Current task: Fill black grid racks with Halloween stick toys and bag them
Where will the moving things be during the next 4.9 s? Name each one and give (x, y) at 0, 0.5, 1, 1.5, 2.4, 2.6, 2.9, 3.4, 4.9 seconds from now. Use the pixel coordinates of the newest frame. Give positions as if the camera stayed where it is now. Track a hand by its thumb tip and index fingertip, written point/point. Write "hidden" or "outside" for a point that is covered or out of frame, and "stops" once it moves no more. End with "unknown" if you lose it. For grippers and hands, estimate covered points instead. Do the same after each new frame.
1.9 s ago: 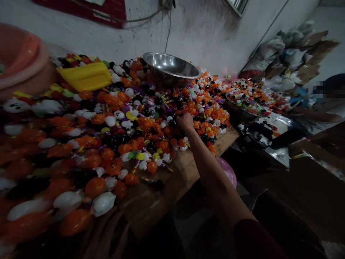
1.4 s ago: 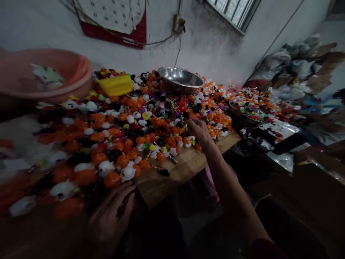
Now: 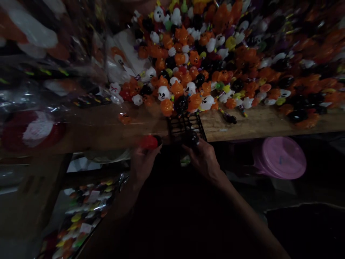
red-headed stick toy: (150, 142) (150, 126) (158, 124) (167, 119) (158, 122) (163, 116) (170, 116) (172, 119) (168, 114)
black stick toy with orange collar: (191, 140) (198, 121) (193, 124) (194, 122) (193, 124) (195, 124) (197, 124) (196, 127) (185, 126)
left hand: (163, 143)/(159, 141) (164, 134)/(162, 131) (167, 127)/(166, 127) (168, 127)/(167, 124) (166, 128)/(165, 127) (166, 127)/(167, 125) (168, 127)/(172, 123) (169, 128)/(173, 127) (172, 128)/(174, 127)
right hand: (185, 145)/(183, 148) (185, 132)/(184, 131) (185, 133)/(183, 132) (185, 132)/(184, 131) (186, 133)/(184, 131) (187, 132)/(186, 132) (187, 132)/(185, 132) (188, 133)/(187, 133) (182, 125)/(179, 123)

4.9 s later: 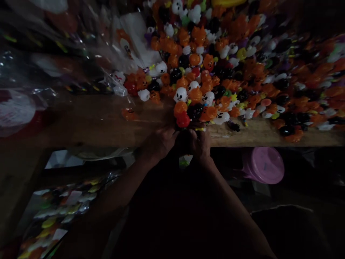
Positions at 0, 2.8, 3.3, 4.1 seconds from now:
orange pumpkin stick toy: hidden hidden (215, 134) (199, 120)
right hand: (191, 129)/(187, 127) (319, 111)/(315, 115) (205, 136)/(202, 139) (189, 126)/(186, 127)

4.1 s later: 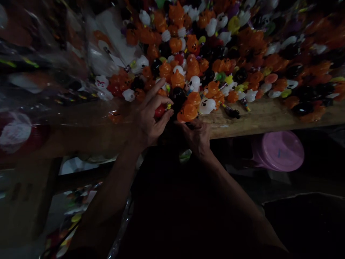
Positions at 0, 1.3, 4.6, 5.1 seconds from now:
orange pumpkin stick toy: (188, 113) (181, 119) (184, 115) (184, 115)
black stick toy with white collar and lilac stem: hidden hidden (243, 118) (214, 151)
left hand: (171, 110)/(172, 104) (174, 112)/(176, 108) (194, 122)/(185, 101) (212, 151)/(213, 147)
right hand: (177, 121)/(175, 122) (176, 124)/(178, 128) (255, 139)/(305, 102) (216, 161)/(218, 136)

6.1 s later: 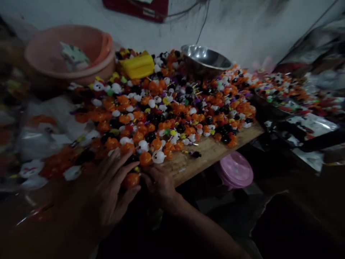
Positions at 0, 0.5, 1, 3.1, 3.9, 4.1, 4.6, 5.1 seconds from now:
black stick toy with purple collar: hidden hidden hidden hidden (191, 87) (198, 107) (183, 162) (172, 168)
left hand: (134, 179)/(140, 164) (144, 168)/(142, 164) (141, 170)/(140, 164) (141, 166)/(140, 164) unknown
right hand: (142, 174)/(137, 171) (166, 171)/(156, 170) (188, 156)/(184, 153) (178, 162)/(172, 155) (190, 91)/(189, 84) (192, 110)/(191, 104) (180, 172)/(175, 161) (182, 172)/(179, 169)

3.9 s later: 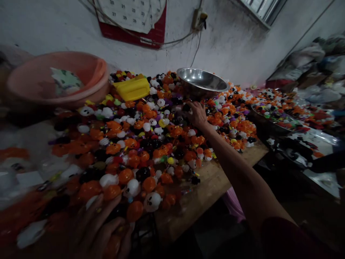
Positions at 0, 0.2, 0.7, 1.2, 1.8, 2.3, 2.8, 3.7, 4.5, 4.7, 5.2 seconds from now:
black stick toy with purple collar: (187, 109) (194, 134) (180, 204) (167, 210) (156, 206) (156, 209) (163, 213) (149, 214) (151, 210) (150, 216) (154, 207)
right hand: (186, 113)/(184, 106) (188, 138)/(187, 130) (177, 220)/(171, 202) (180, 216)/(176, 209) (139, 232)/(140, 230) (143, 233)/(140, 230) (143, 239)/(144, 241) (139, 243)/(150, 232) (134, 229)/(135, 230) (137, 228)/(137, 231) (134, 228)/(136, 227)

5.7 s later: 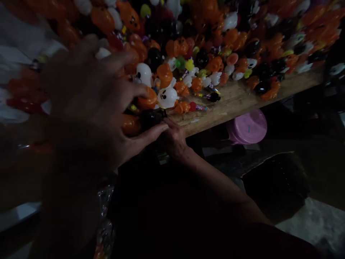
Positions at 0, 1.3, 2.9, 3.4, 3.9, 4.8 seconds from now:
red and white stick toy: hidden hidden outside outside outside (187, 99)
right hand: (148, 125)/(147, 127) (166, 114)/(162, 113) outside outside outside (172, 114)/(170, 116)

